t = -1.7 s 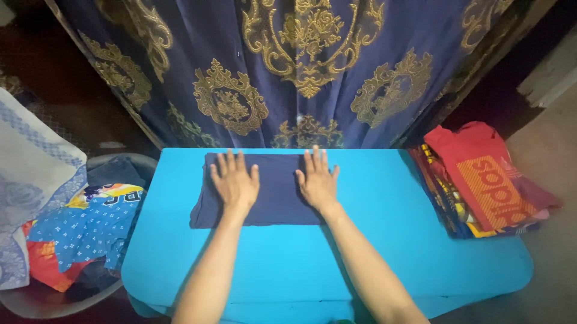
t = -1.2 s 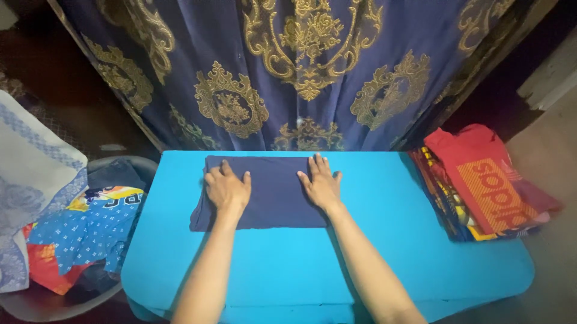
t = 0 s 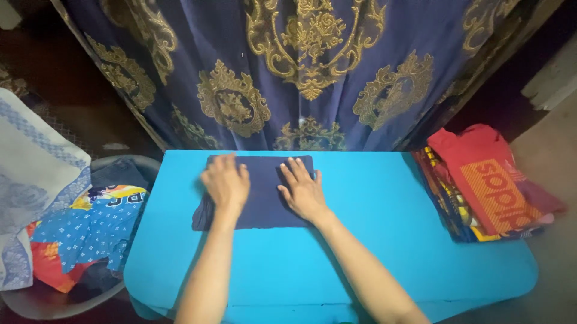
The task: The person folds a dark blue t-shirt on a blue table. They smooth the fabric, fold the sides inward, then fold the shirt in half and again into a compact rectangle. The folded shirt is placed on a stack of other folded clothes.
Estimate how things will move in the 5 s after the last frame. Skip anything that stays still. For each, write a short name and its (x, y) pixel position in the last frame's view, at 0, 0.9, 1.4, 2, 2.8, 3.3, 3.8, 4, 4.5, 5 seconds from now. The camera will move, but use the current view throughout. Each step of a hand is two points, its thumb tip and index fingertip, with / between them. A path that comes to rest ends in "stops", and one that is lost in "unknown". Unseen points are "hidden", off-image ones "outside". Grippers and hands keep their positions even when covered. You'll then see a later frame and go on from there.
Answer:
left hand: (242, 168)/(234, 158) (252, 169)/(241, 158) (229, 166)/(226, 155) (221, 165)/(218, 155) stops
right hand: (279, 188)/(282, 167) (284, 185)/(294, 167) (250, 231)/(246, 199) (244, 231)/(237, 206) (234, 216)/(227, 193) (240, 189)/(243, 170) (268, 169)/(282, 155) (274, 167)/(293, 156) (241, 197)/(247, 174) (255, 222)/(246, 218)

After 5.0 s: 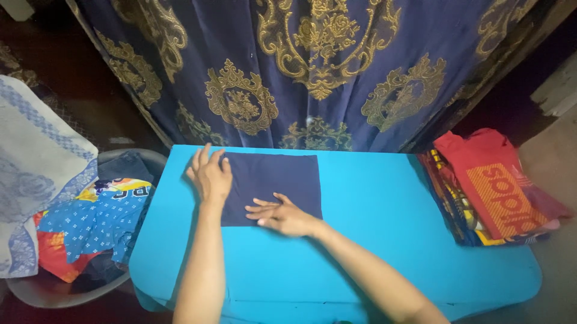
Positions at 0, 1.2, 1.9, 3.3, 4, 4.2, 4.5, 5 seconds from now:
left hand: (224, 162)/(223, 153) (247, 165)/(240, 154) (257, 166)/(250, 154) (223, 160)/(228, 151) (210, 156)/(215, 150) (211, 159)/(216, 152) (218, 160)/(216, 153) (245, 164)/(233, 154)
right hand: (258, 222)/(249, 218) (285, 173)/(300, 159) (271, 190)/(279, 168) (227, 251)/(221, 225) (224, 257)/(215, 225) (239, 205)/(234, 198) (267, 186)/(272, 167) (287, 174)/(305, 159)

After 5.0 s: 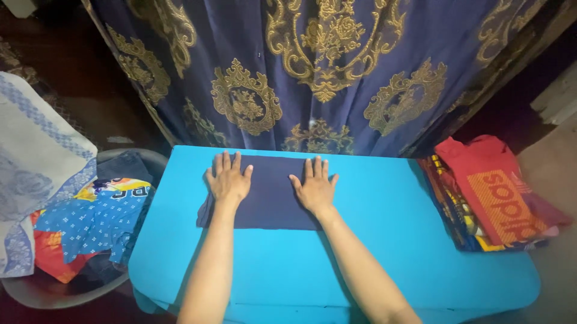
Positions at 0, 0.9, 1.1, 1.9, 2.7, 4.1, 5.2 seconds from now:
left hand: (249, 166)/(238, 156) (250, 167)/(237, 157) (249, 168)/(235, 158) (332, 241)/(327, 203) (307, 188)/(308, 173) (245, 169)/(235, 158) (245, 171)/(237, 160)
right hand: (291, 175)/(308, 162) (284, 187)/(298, 169) (293, 182)/(304, 167) (312, 161)/(312, 151) (305, 179)/(303, 162) (275, 186)/(292, 169) (298, 220)/(275, 209)

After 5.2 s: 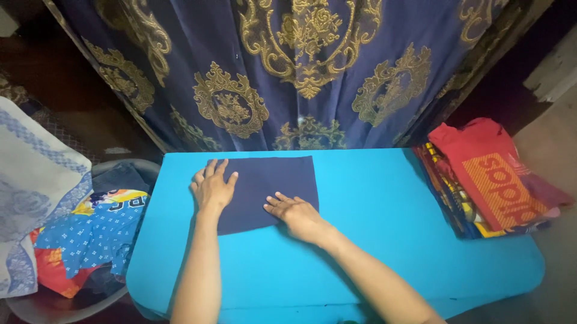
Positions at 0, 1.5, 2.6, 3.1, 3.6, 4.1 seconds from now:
dark blue Ferrari t-shirt: (258, 193) (313, 200) stops
left hand: (234, 173)/(225, 162) (247, 157)/(268, 167) (304, 182)/(290, 167) (325, 184)/(310, 169) (292, 176)/(276, 162) (281, 176)/(271, 169)
right hand: (290, 218)/(267, 209) (353, 157)/(357, 154) (327, 168)/(332, 156) (328, 170)/(329, 159) (346, 166)/(359, 156) (354, 164)/(360, 161)

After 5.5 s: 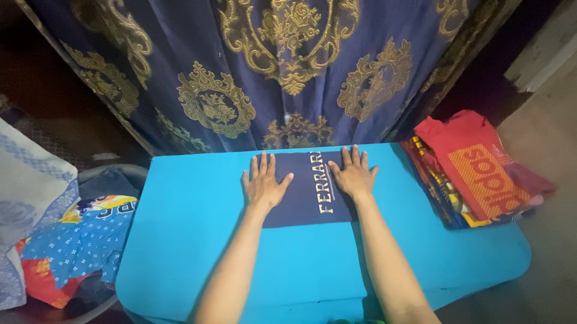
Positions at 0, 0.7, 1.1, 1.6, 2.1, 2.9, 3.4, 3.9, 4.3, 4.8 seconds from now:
dark blue Ferrari t-shirt: (311, 187) (311, 187) (312, 188) (315, 187) (310, 175) (303, 183) (307, 222) (309, 224) (309, 192) (308, 192)
left hand: (292, 172)/(273, 157) (280, 173)/(259, 164) (285, 180)/(271, 161) (292, 178)/(293, 175) (305, 177)/(318, 182) (261, 163)/(261, 145) (261, 166)/(252, 159) (274, 212)/(271, 192) (282, 173)/(282, 155) (299, 182)/(280, 164)
right hand: (330, 161)/(344, 150) (345, 163)/(356, 159) (353, 159)/(353, 158) (348, 164)/(350, 161) (351, 171)/(357, 167) (361, 186)/(359, 182) (347, 178)/(350, 170) (346, 186)/(348, 182) (349, 160)/(352, 148) (315, 168)/(324, 156)

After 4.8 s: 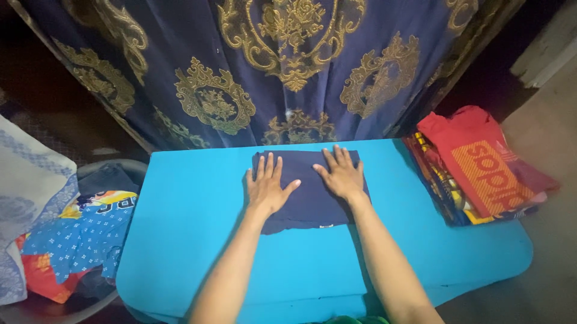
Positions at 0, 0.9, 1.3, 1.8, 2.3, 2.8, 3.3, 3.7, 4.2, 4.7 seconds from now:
dark blue Ferrari t-shirt: (308, 189) (311, 174) (313, 170) (310, 199) (308, 200) (329, 195) (338, 195) (336, 185) (334, 187) (331, 191)
left hand: (299, 178)/(279, 160) (281, 160)/(257, 144) (268, 180)/(278, 160) (284, 181)/(303, 166) (269, 181)/(243, 164) (289, 193)/(280, 182) (304, 195)/(293, 187) (292, 192)/(281, 162) (294, 220)/(291, 207) (290, 228)/(289, 222)
right hand: (315, 164)/(324, 152) (354, 150)/(361, 141) (368, 166)/(368, 157) (322, 181)/(321, 164) (341, 174)/(348, 168) (368, 170)/(375, 161) (372, 171)/(376, 167) (375, 167)/(384, 149) (329, 226)/(331, 190) (370, 222)/(349, 211)

